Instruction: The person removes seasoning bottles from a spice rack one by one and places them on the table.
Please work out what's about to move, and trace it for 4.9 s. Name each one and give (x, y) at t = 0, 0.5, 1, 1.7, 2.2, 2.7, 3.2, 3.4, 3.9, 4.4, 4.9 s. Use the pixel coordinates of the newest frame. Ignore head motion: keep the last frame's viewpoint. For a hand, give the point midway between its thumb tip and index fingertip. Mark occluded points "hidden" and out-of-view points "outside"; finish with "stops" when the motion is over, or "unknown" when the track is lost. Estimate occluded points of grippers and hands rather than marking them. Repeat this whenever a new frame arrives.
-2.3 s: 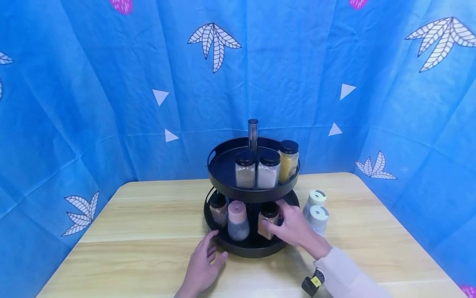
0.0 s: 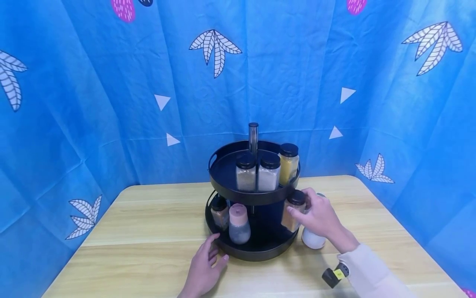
black-lidded jar of tan powder: (294, 211) (301, 208) (306, 202) (314, 197) (320, 195) (329, 193) (336, 192) (338, 193) (342, 195) (342, 199) (342, 204)
right hand: (291, 204) (299, 201) (305, 195) (313, 190) (320, 189) (329, 186) (336, 186) (339, 186) (342, 189) (343, 192) (342, 197)

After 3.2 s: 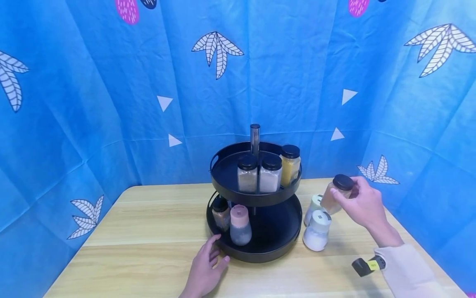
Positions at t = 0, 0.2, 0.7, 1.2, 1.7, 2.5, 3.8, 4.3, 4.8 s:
black-lidded jar of tan powder: (338, 194) (340, 194) (344, 197) (344, 201) (343, 206) (339, 214) (335, 224) stops
right hand: (338, 187) (341, 187) (344, 190) (345, 194) (343, 199) (337, 208) (333, 216) (334, 219) (339, 217)

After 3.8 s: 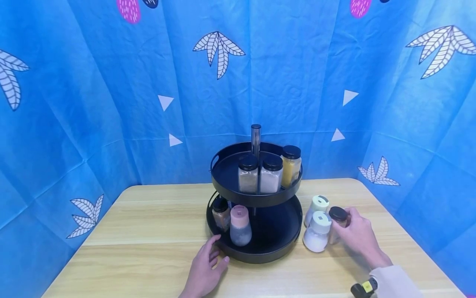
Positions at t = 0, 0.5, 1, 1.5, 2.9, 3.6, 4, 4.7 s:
right hand: (333, 217) (334, 219) (339, 218) (340, 219) (265, 255) (264, 257) (285, 242) (276, 251)

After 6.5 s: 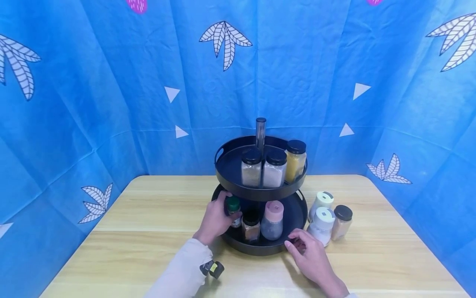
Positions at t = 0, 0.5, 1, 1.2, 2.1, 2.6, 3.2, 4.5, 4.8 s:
small green-capped spice bottle: (234, 212) (232, 211) (229, 209) (227, 207) (218, 202) (210, 201) (201, 202) (199, 211) (199, 212)
left hand: (233, 205) (230, 202) (227, 200) (226, 199) (216, 196) (208, 194) (199, 195) (196, 205) (197, 206)

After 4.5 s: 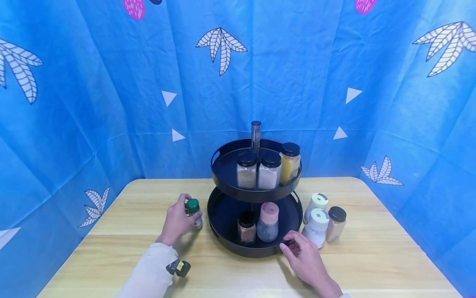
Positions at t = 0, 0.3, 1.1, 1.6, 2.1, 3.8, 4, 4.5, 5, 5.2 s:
left hand: (193, 208) (193, 208) (194, 210) (194, 210) (192, 204) (247, 222) (247, 223) (249, 223) (248, 220) (247, 219)

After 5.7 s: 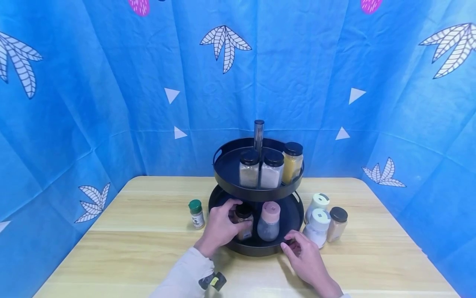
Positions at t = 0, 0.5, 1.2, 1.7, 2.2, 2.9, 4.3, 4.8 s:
small black-lidded jar of brown spice: (244, 222) (239, 220) (234, 217) (230, 215) (225, 215) (212, 215) (202, 218) (200, 221)
left hand: (244, 214) (239, 211) (233, 208) (229, 207) (224, 206) (211, 207) (200, 210) (198, 213)

